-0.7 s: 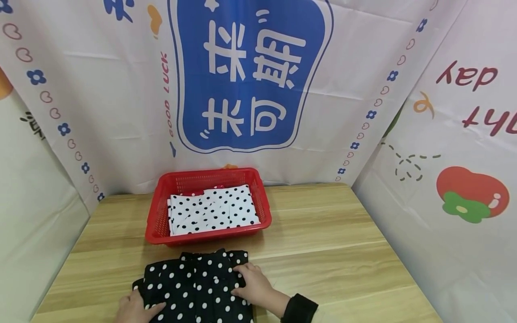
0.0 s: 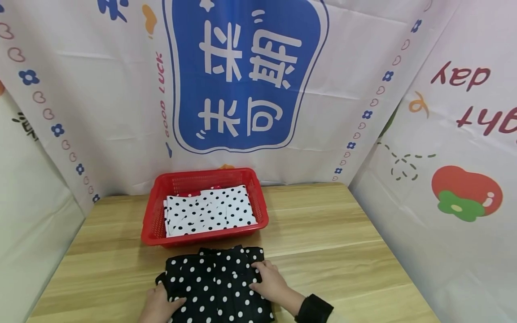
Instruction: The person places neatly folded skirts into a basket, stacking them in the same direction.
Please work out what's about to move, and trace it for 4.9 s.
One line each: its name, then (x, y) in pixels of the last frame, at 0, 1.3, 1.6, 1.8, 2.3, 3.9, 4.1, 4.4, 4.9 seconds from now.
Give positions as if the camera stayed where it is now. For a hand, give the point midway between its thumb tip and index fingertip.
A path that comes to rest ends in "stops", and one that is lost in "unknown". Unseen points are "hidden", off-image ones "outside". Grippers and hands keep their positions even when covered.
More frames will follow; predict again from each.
folded black skirt with white polka dots: (214, 288) (233, 284) (233, 284) (234, 284) (235, 285) (225, 265) (222, 262) (216, 252) (212, 237)
right hand: (243, 275) (265, 266) (263, 267) (262, 267) (266, 267) (263, 241) (259, 235) (255, 223) (250, 210)

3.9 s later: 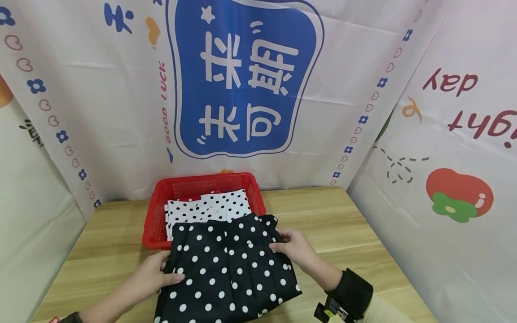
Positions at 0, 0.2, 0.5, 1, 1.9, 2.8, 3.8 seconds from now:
folded black skirt with white polka dots: (225, 266) (222, 263) (217, 254) (213, 240) (211, 215) (211, 208) (207, 205)
right hand: (262, 242) (259, 237) (255, 225) (250, 212) (243, 198) (239, 195) (233, 196)

